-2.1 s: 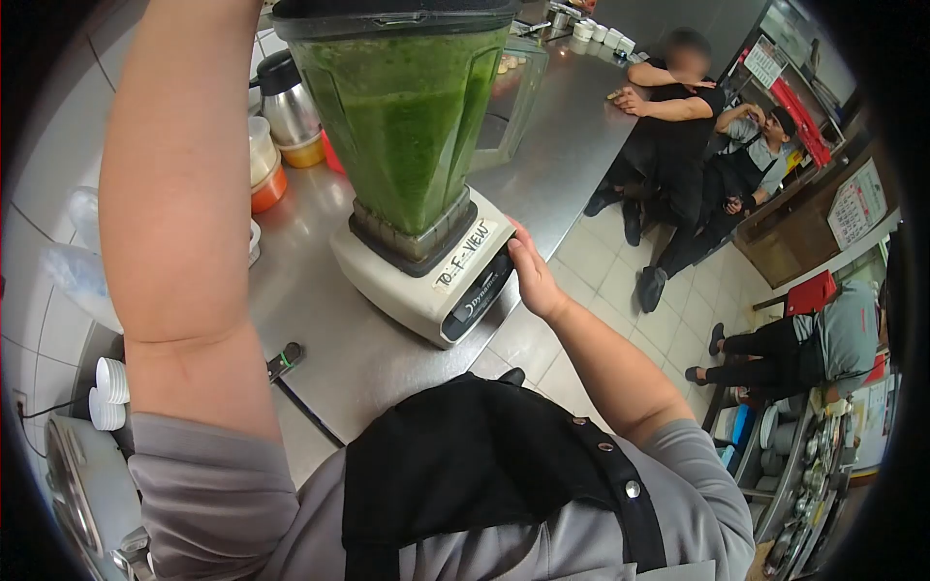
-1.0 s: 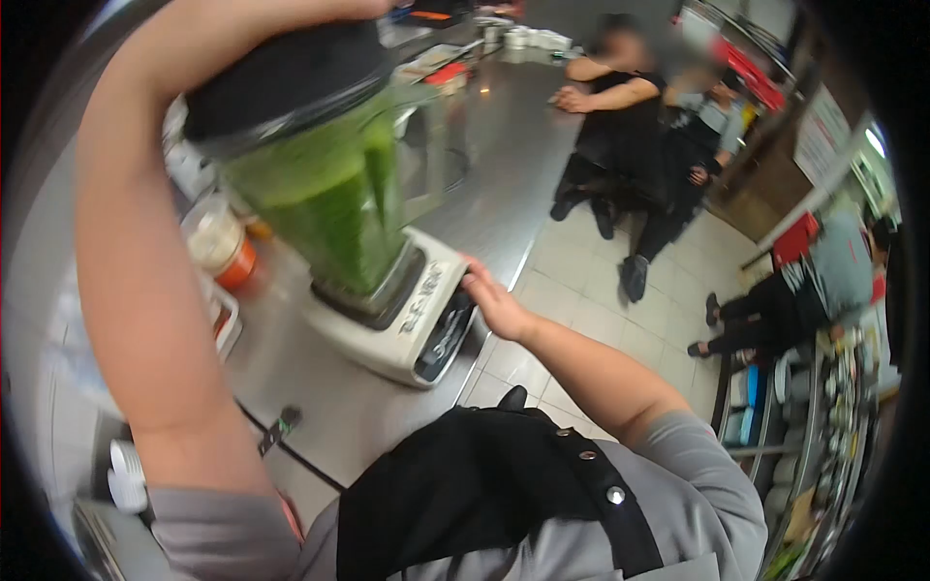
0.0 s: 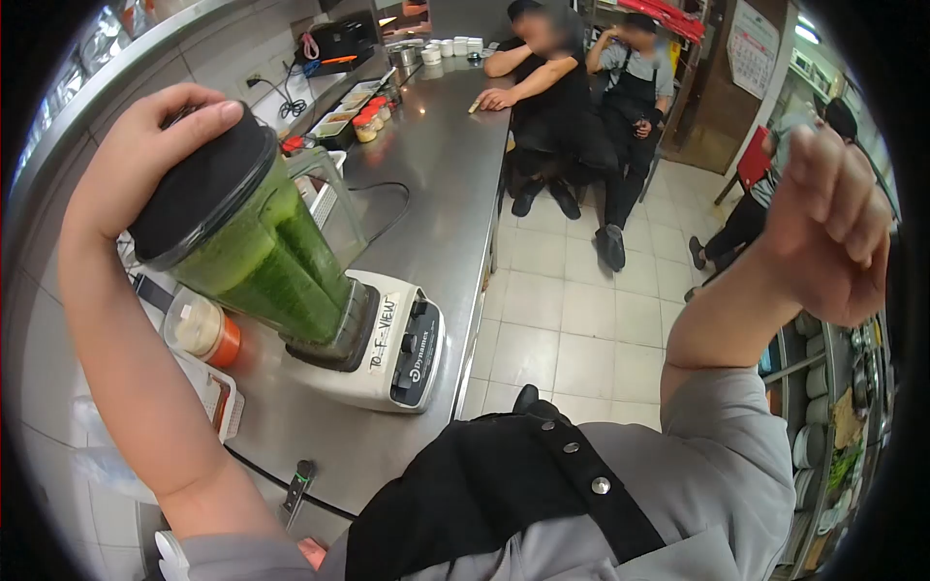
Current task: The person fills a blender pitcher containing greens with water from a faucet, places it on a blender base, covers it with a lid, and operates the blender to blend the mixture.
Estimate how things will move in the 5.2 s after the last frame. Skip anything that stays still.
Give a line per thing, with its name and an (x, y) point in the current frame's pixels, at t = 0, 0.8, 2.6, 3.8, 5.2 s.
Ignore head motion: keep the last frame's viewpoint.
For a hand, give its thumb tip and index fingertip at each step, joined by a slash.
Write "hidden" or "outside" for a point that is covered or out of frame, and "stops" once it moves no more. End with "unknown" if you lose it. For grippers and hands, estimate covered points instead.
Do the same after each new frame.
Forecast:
left hand: (228, 113)/(220, 113) (229, 113)/(221, 114) (192, 170)/(175, 174) (286, 82)/(262, 98) (287, 82)/(267, 97)
right hand: (875, 263)/(854, 264) (863, 412)/(851, 434) (578, 394)/(576, 397) (524, 354)/(527, 354) (558, 333)/(516, 319)

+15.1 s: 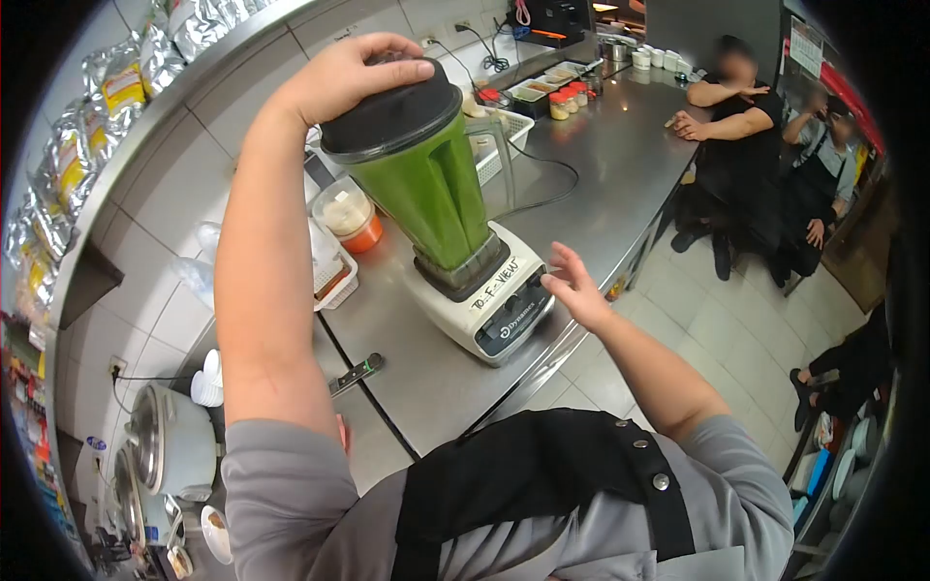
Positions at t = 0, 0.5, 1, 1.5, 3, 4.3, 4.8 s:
black blender lid: (392, 110) (392, 110) (392, 110) (393, 100) (347, 59) (404, 347) (397, 351)
left hand: (422, 70)/(416, 59) (440, 91)/(394, 51) (429, 120)/(389, 48) (410, 124)/(388, 44) (293, 44)/(320, 30) (368, 328)/(375, 348) (350, 326)/(354, 339)
right hand: (545, 279)/(557, 246) (653, 391)/(655, 376) (686, 419)/(688, 418) (669, 418)/(672, 421) (658, 423)/(659, 423) (610, 287)/(609, 277) (498, 206)/(495, 198)

